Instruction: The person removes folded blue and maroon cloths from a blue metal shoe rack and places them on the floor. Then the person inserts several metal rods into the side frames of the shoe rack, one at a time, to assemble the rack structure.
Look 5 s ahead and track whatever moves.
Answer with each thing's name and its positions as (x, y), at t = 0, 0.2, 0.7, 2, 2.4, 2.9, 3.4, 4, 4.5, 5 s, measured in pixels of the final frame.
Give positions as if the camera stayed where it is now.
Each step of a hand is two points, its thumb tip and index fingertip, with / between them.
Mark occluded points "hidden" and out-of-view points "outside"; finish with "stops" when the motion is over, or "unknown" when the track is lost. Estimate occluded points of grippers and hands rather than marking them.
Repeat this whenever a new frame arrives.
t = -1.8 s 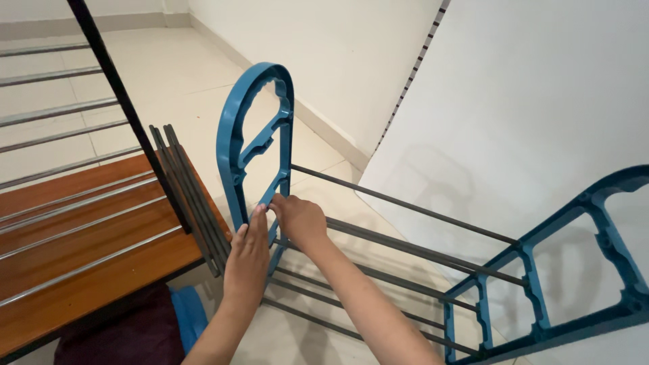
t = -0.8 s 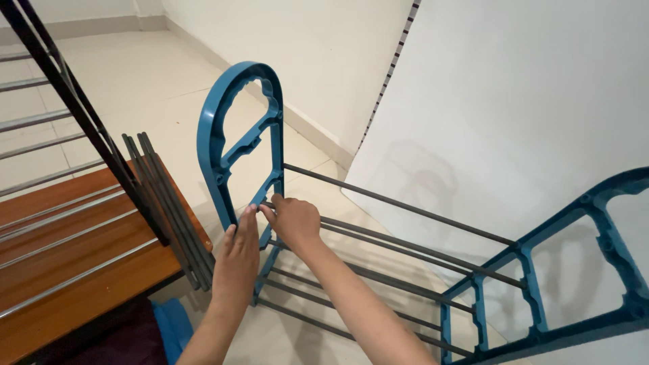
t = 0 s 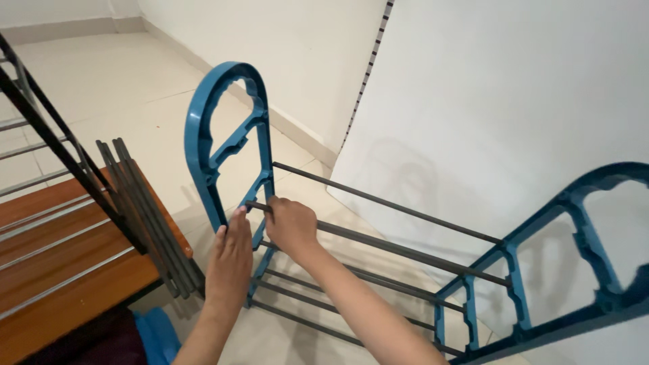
dark gray metal rod: (377, 242) (374, 240) (364, 225) (357, 240) (348, 240) (344, 244) stops
left hand: (244, 249)/(243, 218) (248, 249)/(248, 220) (254, 252)/(253, 218) (361, 252)/(378, 239) (359, 255)/(377, 242) (368, 253)/(378, 244) (368, 253)/(375, 249) (368, 251)/(374, 253) (364, 253)/(366, 257) (372, 255)/(376, 244)
right hand: (268, 212)/(273, 211) (300, 223)/(303, 218) (401, 246)/(402, 233) (433, 268)/(422, 249) (429, 266)/(432, 258) (432, 260)/(436, 255) (439, 246)/(443, 258) (442, 257)/(442, 263) (432, 257)/(432, 254) (432, 255)/(433, 256)

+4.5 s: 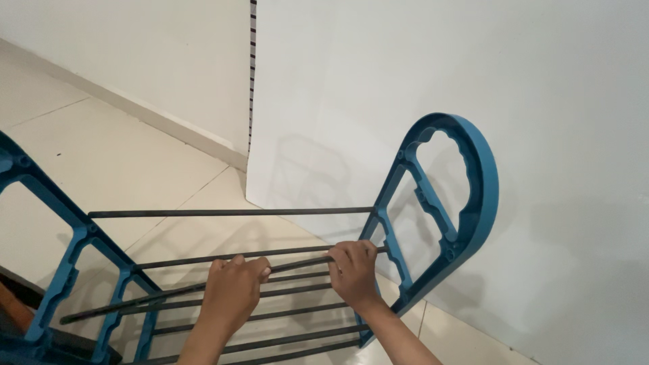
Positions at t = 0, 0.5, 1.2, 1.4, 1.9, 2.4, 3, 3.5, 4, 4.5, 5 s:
dark gray metal rod: (225, 281) (226, 277) (255, 266) (270, 258) (255, 255) (247, 235) (285, 217) (195, 214) (113, 273) (44, 319) (14, 310)
blue shoe rack: (237, 269) (237, 269) (249, 265) (256, 268) (252, 265) (241, 287) stops
left hand: (259, 273)/(264, 275) (265, 275)/(266, 262) (249, 275)/(251, 261) (235, 275)/(244, 258) (237, 264)/(249, 246) (219, 281)/(221, 240) (218, 319)/(210, 275) (193, 333)/(173, 305) (122, 345)/(110, 328) (88, 358)/(54, 332) (66, 359)/(40, 332)
right hand: (333, 256)/(330, 253) (331, 254)/(330, 256) (344, 242)/(343, 234) (356, 238)/(355, 230) (359, 231)/(357, 225) (330, 241)/(326, 230) (324, 263)/(327, 251) (267, 326)/(266, 307) outside outside outside

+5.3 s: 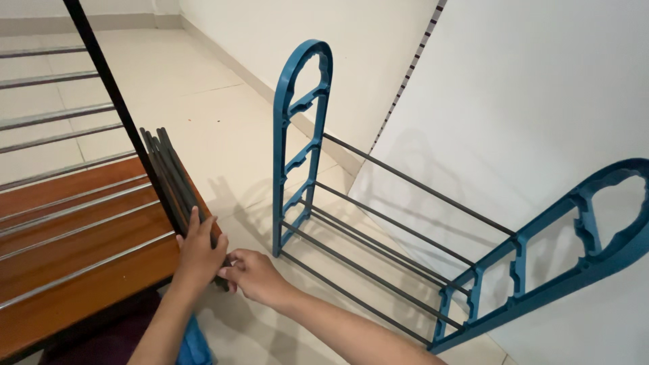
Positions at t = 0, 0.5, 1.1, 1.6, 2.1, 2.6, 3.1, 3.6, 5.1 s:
dark gray metal rod: (193, 203) (194, 204) (197, 202) (177, 193) stops
dark gray metal rod: (419, 185) (419, 185) (419, 185) (419, 185) (419, 185) (419, 185) (419, 185) (397, 185) (406, 166)
blue shoe rack: (398, 228) (398, 228) (398, 228) (398, 228) (398, 228) (398, 228) (398, 228) (398, 228) (383, 224)
left hand: (224, 236)/(213, 216) (217, 234)/(212, 219) (219, 247)/(210, 225) (249, 251)/(250, 227) (290, 267)/(299, 245) (307, 249)/(315, 229) (310, 233)/(317, 210) (312, 225)/(317, 200) (286, 224)/(292, 189)
right hand: (221, 273)/(222, 267) (223, 275)/(223, 250) (235, 272)/(229, 256) (314, 242)/(311, 230) (357, 247)/(357, 233) (362, 257)/(363, 258) (433, 211)/(441, 186) (459, 210)/(470, 214) (470, 213)/(470, 215)

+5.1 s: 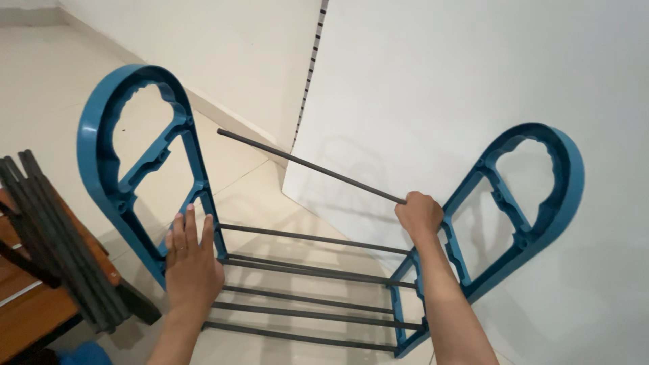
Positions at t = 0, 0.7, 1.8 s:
dark gray metal rod: (330, 173) (327, 196) (338, 181)
left hand: (207, 258)/(208, 216) (210, 260)/(210, 216) (325, 301)/(321, 267)
right hand: (406, 207)/(407, 207) (394, 219)/(404, 216) (397, 208)/(395, 202)

